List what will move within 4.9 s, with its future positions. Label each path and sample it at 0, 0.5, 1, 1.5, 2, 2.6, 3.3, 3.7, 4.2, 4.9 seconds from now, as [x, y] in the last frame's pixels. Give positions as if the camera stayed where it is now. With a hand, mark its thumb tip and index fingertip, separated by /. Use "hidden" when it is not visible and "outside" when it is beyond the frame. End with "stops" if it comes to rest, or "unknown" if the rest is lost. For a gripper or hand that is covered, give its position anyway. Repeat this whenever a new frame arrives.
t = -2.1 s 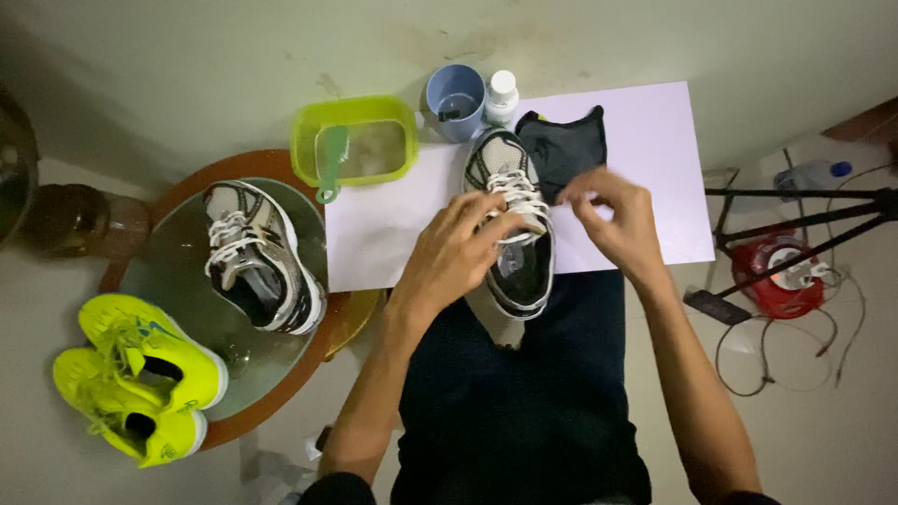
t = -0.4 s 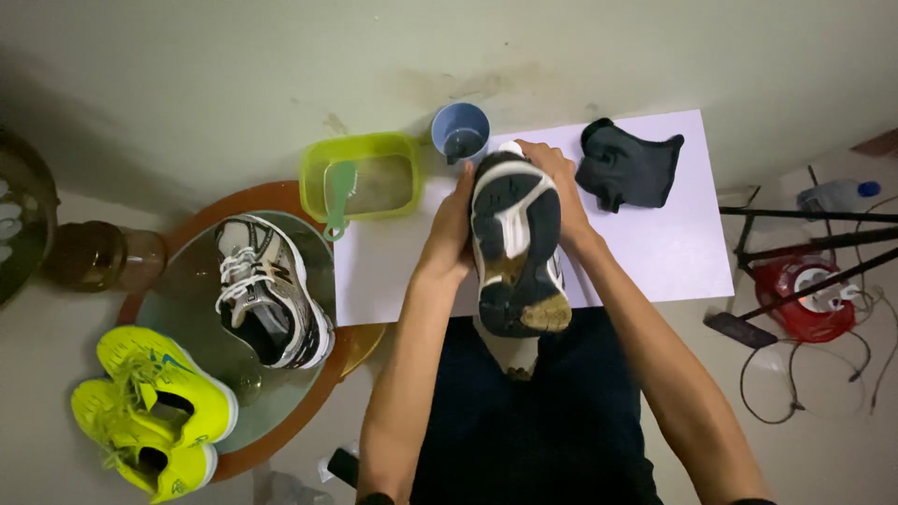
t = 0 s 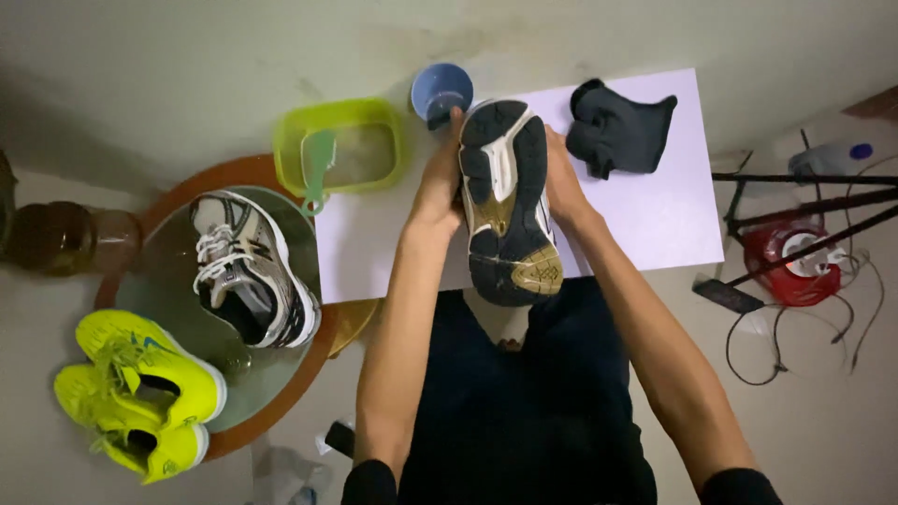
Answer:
white, black and gold sneaker: [508, 202] [505, 202] [509, 197] [513, 204] [516, 157] [518, 164] [518, 158] [513, 165] [513, 164] [513, 157]
black toothbrush: [439, 115] [439, 115] [439, 115] [439, 115] [443, 110] [447, 105] [420, 107] [462, 266] [477, 253] [487, 256]
left hand: [456, 99]/[481, 132] [452, 103]/[479, 145] [449, 121]/[477, 126] [499, 162]/[475, 136] [458, 81]/[435, 75] [428, 120]/[427, 114] [407, 139]/[411, 119] [471, 270]/[475, 255] [476, 262]/[484, 248] [482, 277]/[490, 265]
right hand: [508, 150]/[505, 142] [505, 159]/[510, 158] [540, 149]/[518, 145] [513, 161]/[532, 117] [520, 111]/[548, 73] [534, 136]/[541, 95] [532, 131]/[536, 95] [526, 139]/[530, 105] [528, 131]/[534, 94] [517, 99]/[535, 82]

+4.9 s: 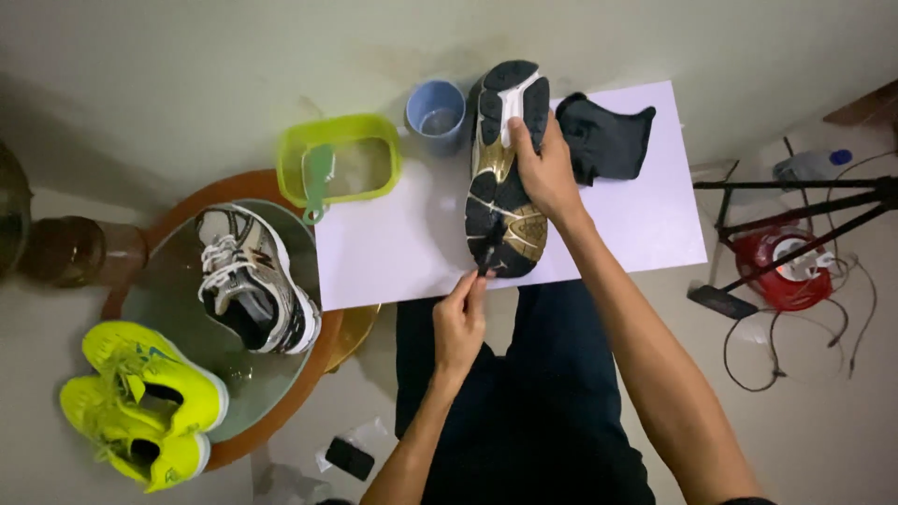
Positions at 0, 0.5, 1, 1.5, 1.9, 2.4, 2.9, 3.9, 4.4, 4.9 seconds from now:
black toothbrush: [485, 262] [488, 260] [482, 255] [492, 271] [489, 257] [489, 272] [489, 259] [484, 270] [481, 256] [483, 280]
left hand: [481, 284]/[489, 273] [485, 276]/[499, 268] [478, 272]/[491, 270] [488, 287]/[502, 290] [487, 272]/[499, 274] [487, 289]/[498, 293] [488, 275]/[500, 282] [481, 288]/[489, 301] [477, 264]/[487, 280] [480, 291]/[489, 312]
right hand: [510, 116]/[528, 101] [508, 123]/[529, 106] [516, 127]/[530, 111] [513, 123]/[533, 106] [522, 132]/[533, 114] [522, 132]/[533, 114] [518, 133]/[529, 115] [518, 125]/[528, 107] [512, 121]/[533, 106] [509, 121]/[532, 104]

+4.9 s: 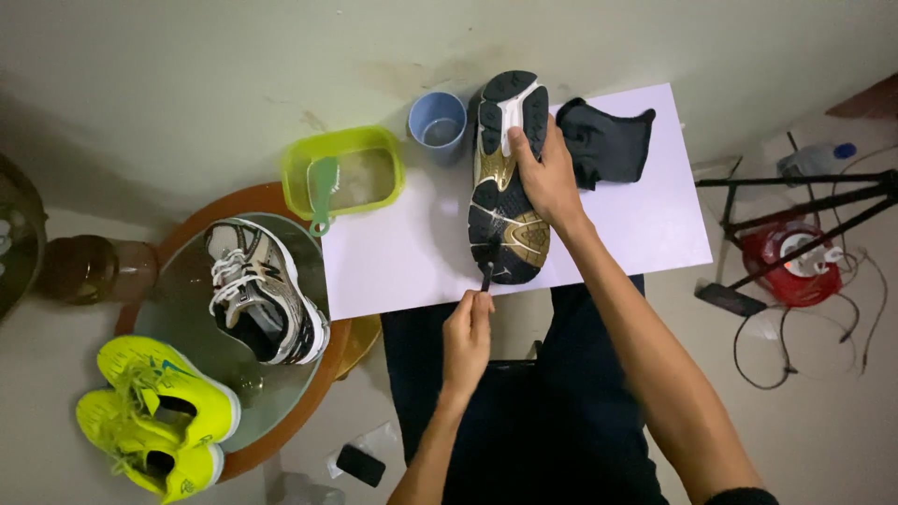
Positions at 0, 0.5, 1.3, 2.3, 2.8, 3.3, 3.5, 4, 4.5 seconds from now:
black cloth: [608, 143] [608, 143] [592, 151] [513, 249] [505, 220] [582, 177] [575, 185] stops
black toothbrush: [485, 285] [484, 261] [453, 233] [460, 226] [464, 223] [455, 208] [437, 169] [423, 124] [439, 130]
left hand: [483, 296]/[492, 317] [481, 272]/[493, 295] [485, 261]/[451, 240] [481, 260]/[469, 228] [490, 257]/[472, 227] [460, 235]/[450, 217] [440, 192]/[437, 173] [422, 134]/[420, 126] [425, 128]/[425, 127]
right hand: [508, 127]/[531, 110] [507, 124]/[531, 112] [580, 189]/[579, 141] [487, 279]/[513, 265] [501, 228]/[506, 202] [583, 180]/[587, 154] [560, 199]/[576, 166] [559, 200]/[555, 166] [554, 201]/[558, 163]

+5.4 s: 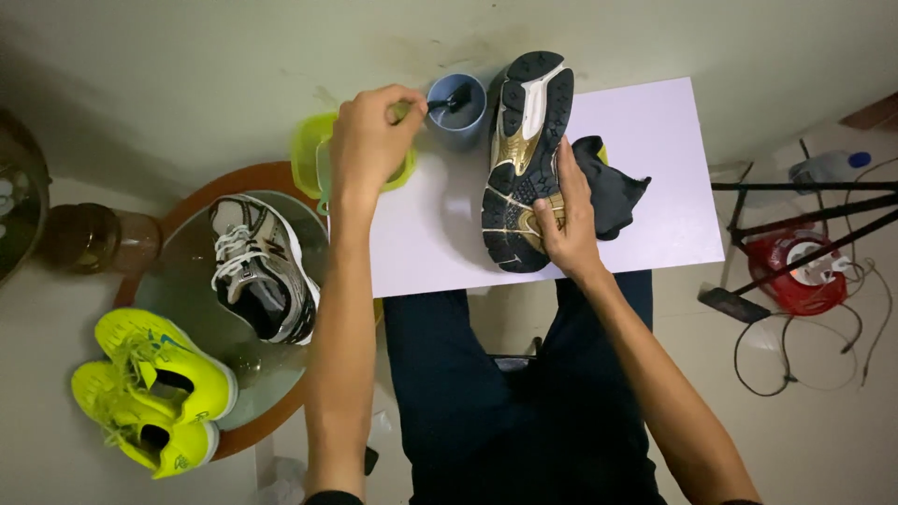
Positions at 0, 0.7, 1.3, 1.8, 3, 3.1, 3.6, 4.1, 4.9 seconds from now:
black toothbrush: [431, 107] [464, 255] [489, 273] [490, 261] [485, 269] [480, 256] [472, 243] [462, 239] [471, 239]
left hand: [420, 111]/[422, 102] [465, 257]/[465, 264] [489, 283]/[494, 282] [493, 267]/[499, 276] [477, 279]/[483, 286] [469, 268]/[470, 280] [467, 244]/[465, 255] [454, 242]/[451, 251] [468, 245]/[467, 251]

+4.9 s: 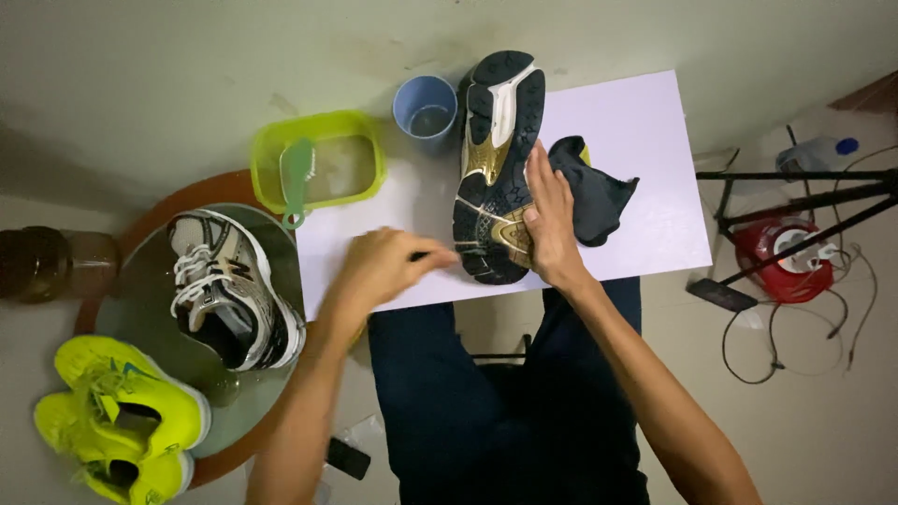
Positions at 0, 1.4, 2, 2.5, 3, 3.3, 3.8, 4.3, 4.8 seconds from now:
black cloth: [593, 192] [593, 192] [593, 192] [593, 192] [593, 192] [593, 192] [593, 192] [593, 192] [569, 202]
black toothbrush: [449, 252] [473, 281] [475, 296] [475, 244] [469, 237] [461, 240] [464, 237] [454, 245] [462, 230]
left hand: [446, 259]/[445, 265] [475, 291]/[487, 300] [479, 315]/[487, 314] [465, 249]/[469, 265] [458, 238]/[463, 252] [450, 243]/[453, 257] [449, 241]/[457, 256] [446, 246]/[453, 260] [491, 265]/[457, 256]
right hand: [524, 206]/[530, 147] [525, 208]/[530, 148] [534, 212]/[527, 152] [526, 232]/[524, 156] [516, 220]/[524, 153] [519, 225]/[524, 152] [514, 221]/[521, 152] [524, 230]/[521, 156] [562, 218]/[561, 166]

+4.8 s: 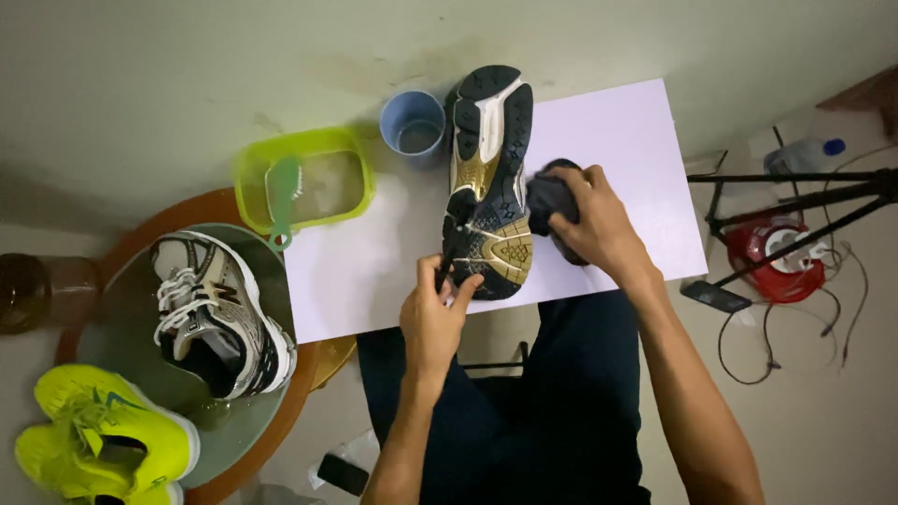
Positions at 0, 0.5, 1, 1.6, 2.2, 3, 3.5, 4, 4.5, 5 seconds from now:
black cloth: [558, 208] [550, 249] [550, 283] [498, 282] [559, 181] [574, 186] stops
black toothbrush: [452, 241] [456, 248] [454, 249] [434, 243] [450, 282] [464, 295] [475, 200] [469, 238] [470, 211] [482, 184]
left hand: [482, 276]/[449, 268] [484, 277]/[454, 265] [482, 280]/[452, 269] [457, 313]/[455, 269] [447, 299]/[465, 297] [466, 323]/[475, 307] [474, 219]/[487, 223] [471, 252]/[483, 259] [464, 229]/[476, 237] [482, 199]/[493, 214]
right hand: [553, 224]/[549, 172] [545, 255]/[539, 217] [541, 300]/[548, 268] [481, 300]/[484, 296] [543, 216]/[531, 172] [508, 229]/[516, 178] stops

